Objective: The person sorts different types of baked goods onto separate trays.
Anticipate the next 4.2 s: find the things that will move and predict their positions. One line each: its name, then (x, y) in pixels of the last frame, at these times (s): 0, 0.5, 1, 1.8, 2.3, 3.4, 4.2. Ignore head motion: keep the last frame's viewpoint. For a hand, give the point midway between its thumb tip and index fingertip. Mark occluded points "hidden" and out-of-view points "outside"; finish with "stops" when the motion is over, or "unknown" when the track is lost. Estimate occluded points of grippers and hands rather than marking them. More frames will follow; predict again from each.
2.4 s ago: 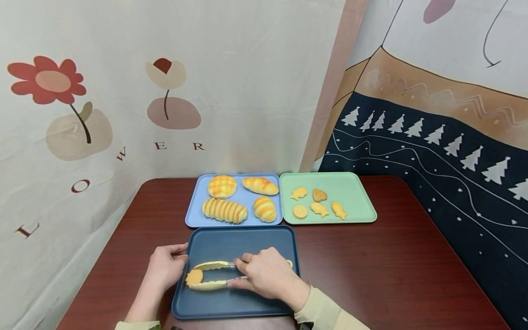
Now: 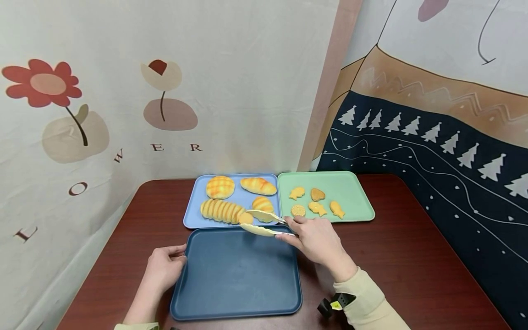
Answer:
yellow-tipped metal tongs: (274, 225) (286, 220) (299, 213) (320, 205) (329, 201) (351, 201) (353, 201)
small round orange cookie with spiky edge: (245, 218) (259, 211) (272, 204) (295, 194) (306, 190) (331, 191) (329, 191)
right hand: (274, 231) (285, 224) (297, 217) (318, 209) (329, 206) (350, 206) (353, 206)

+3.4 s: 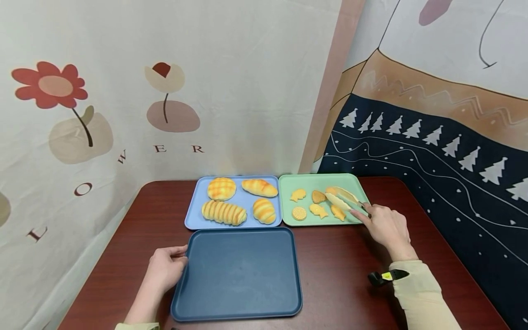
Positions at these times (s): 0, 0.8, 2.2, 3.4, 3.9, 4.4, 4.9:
yellow-tipped metal tongs: (351, 204) (354, 203) (346, 227) (340, 256) (341, 263) stops
right hand: (351, 208) (354, 208) (345, 231) (342, 260) (341, 266) stops

